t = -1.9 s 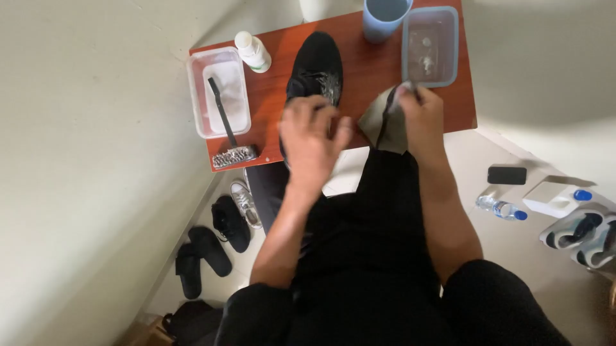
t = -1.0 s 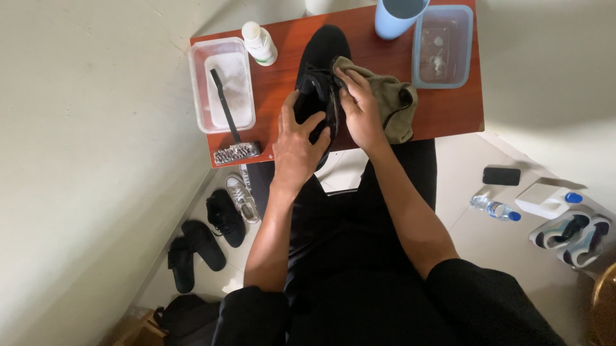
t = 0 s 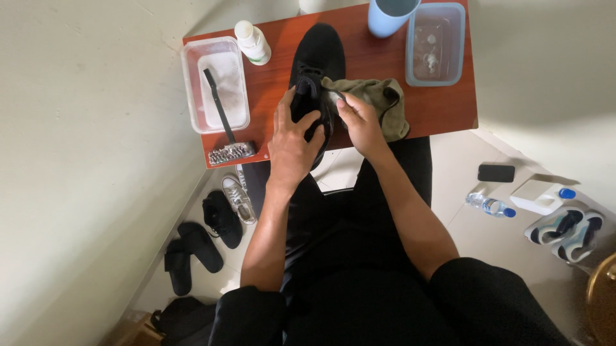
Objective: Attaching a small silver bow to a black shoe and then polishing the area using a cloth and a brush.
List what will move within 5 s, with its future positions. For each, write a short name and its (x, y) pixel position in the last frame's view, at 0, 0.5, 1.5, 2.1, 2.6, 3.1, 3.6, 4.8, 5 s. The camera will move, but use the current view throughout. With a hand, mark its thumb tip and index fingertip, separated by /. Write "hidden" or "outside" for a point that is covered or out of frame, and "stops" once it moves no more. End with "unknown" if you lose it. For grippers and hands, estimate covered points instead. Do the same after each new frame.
olive cloth with black trim: (378, 105) (372, 105) (383, 115) (375, 118) (368, 126) (392, 104) (383, 106) (374, 96) (369, 92)
left hand: (323, 130)/(321, 117) (318, 128)/(313, 119) (319, 125)/(312, 116) (317, 125)/(313, 115) (330, 122)/(318, 113) (379, 139)/(368, 118) (377, 134)/(375, 121) (340, 126)/(319, 90) (331, 129)/(313, 95)
right hand: (338, 103)/(331, 96) (344, 113)/(347, 122) (337, 107)/(334, 101) (330, 141)/(330, 138) (387, 109)/(391, 109) (434, 84)/(437, 84) (412, 90)/(418, 85) (391, 88)/(399, 87) (383, 79)/(387, 70)

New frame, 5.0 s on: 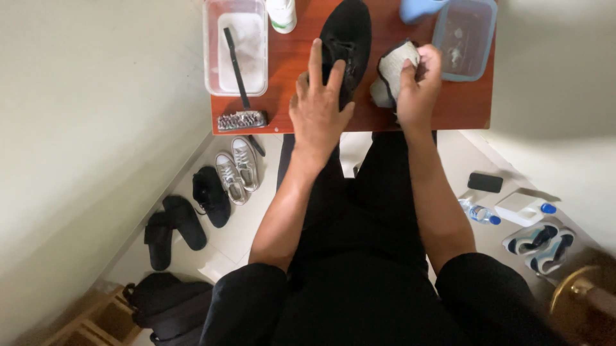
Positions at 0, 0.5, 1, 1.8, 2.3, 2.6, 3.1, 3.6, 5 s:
olive cloth with black trim: (394, 73) (394, 52) (380, 72) (400, 67) (372, 103) (405, 92) (377, 97) (370, 98) (425, 82)
left hand: (350, 105)/(340, 66) (340, 103)/(326, 59) (340, 92)/(329, 63) (346, 103)/(331, 63) (348, 99)/(331, 59) (347, 98)/(331, 59) (342, 96)/(332, 60) (345, 90)/(333, 61) (394, 137)/(388, 117)
right hand: (411, 61)/(416, 51) (372, 61)/(372, 48) (347, 85)/(343, 82) (375, 78)/(373, 73) (367, 120)/(372, 117) (432, 88)/(438, 87) (350, 116)/(352, 112) (373, 93)/(379, 86) (476, 69)/(471, 84)

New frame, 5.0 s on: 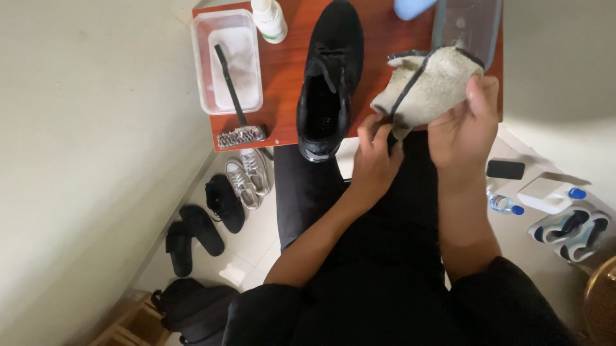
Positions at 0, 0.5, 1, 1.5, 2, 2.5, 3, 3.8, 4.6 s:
olive cloth with black trim: (425, 88) (410, 83) (390, 92) (390, 90) (389, 89) (387, 97) (386, 86) (381, 102) (419, 110)
left hand: (398, 145)/(389, 125) (397, 129)/(399, 125) (398, 125)/(390, 121) (343, 132)/(316, 96) (343, 132)/(315, 94) (344, 132)/(316, 93) (342, 132)/(314, 96) (343, 134)/(315, 99) (339, 130)/(313, 102)
right hand: (479, 73)/(475, 89) (422, 96)/(435, 86) (396, 118)/(386, 105) (366, 106)/(356, 93) (365, 96)/(359, 90) (391, 100)/(385, 110) (364, 108)/(356, 120) (361, 124)/(360, 136) (415, 116)/(419, 115)

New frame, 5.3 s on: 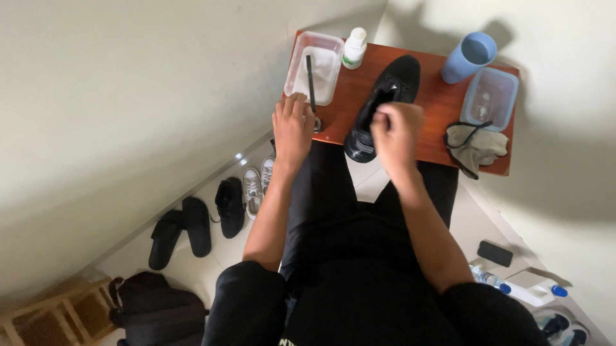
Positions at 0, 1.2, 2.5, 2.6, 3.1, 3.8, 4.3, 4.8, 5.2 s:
black lace-up shoe: (382, 100) (382, 100) (382, 100) (382, 100) (382, 100) (393, 100) (394, 96) (385, 99) (385, 99)
thin long-handled black brush: (311, 83) (344, 69) (495, 109) (498, 108) (532, 98) (482, 109) (490, 111) stops
black block scrub brush: (316, 124) (316, 124) (316, 124) (316, 124) (316, 124) (316, 124) (316, 124) (316, 124) (300, 120)
left hand: (308, 110)/(306, 100) (296, 104)/(297, 100) (470, 141)/(474, 128) (468, 139)/(473, 129) (434, 99)/(437, 80) (402, 120)/(399, 82) (405, 116)/(404, 81) (351, 114)/(347, 96) (295, 131)/(296, 111)
right hand: (379, 115)/(379, 111) (352, 74)/(352, 72) (499, 124)/(501, 111) (500, 125)/(503, 109) (532, 122)/(525, 129) (480, 133)/(486, 118) (481, 131)/(493, 127) (378, 121)/(379, 109) (314, 136)/(305, 113)

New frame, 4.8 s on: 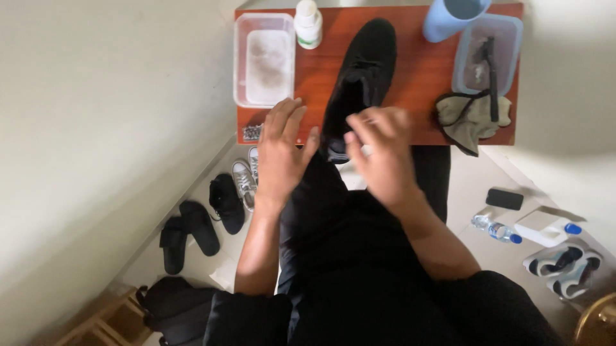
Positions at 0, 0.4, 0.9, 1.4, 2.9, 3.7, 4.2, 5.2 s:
thin long-handled black brush: (492, 79) (492, 79) (492, 79) (494, 67) (506, 63) (282, 90) (277, 87) (277, 87)
black block scrub brush: (255, 133) (263, 133) (264, 149) (398, 115) (454, 82) (254, 101) (380, 81) (496, 50)
left hand: (317, 128)/(307, 107) (260, 147)/(256, 126) (270, 161)/(264, 136) (397, 134)/(384, 112) (460, 103)/(436, 89) (269, 117)/(248, 111) (396, 110)/(371, 79) (469, 119)/(476, 90)
right hand: (350, 132)/(349, 118) (285, 145)/(267, 125) (281, 156)/(260, 126) (486, 91)/(493, 85) (522, 107)/(503, 95) (290, 107)/(289, 93) (383, 92)/(375, 62) (507, 44)/(513, 58)

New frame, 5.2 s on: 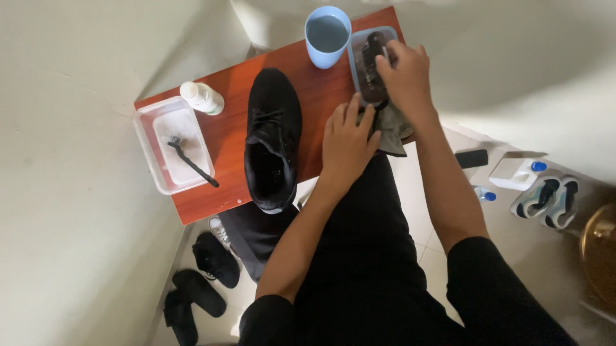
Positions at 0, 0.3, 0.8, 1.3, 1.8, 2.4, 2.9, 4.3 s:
black block scrub brush: (373, 65) (400, 62) (301, 123) (303, 140) (302, 122) (306, 88) (302, 108) (297, 123)
left hand: (376, 132)/(369, 107) (326, 145)/(306, 125) (294, 171)/(272, 139) (290, 176)/(279, 143) (288, 178)/(281, 151) (283, 177)/(280, 157) (281, 177)/(281, 157) (275, 175)/(278, 159)
right hand: (381, 56)/(391, 66) (417, 58)/(407, 45) (299, 131)/(306, 102) (302, 146)/(305, 117) (303, 134)/(305, 106) (306, 94)/(307, 67) (302, 114)/(302, 85) (295, 135)/(299, 108)

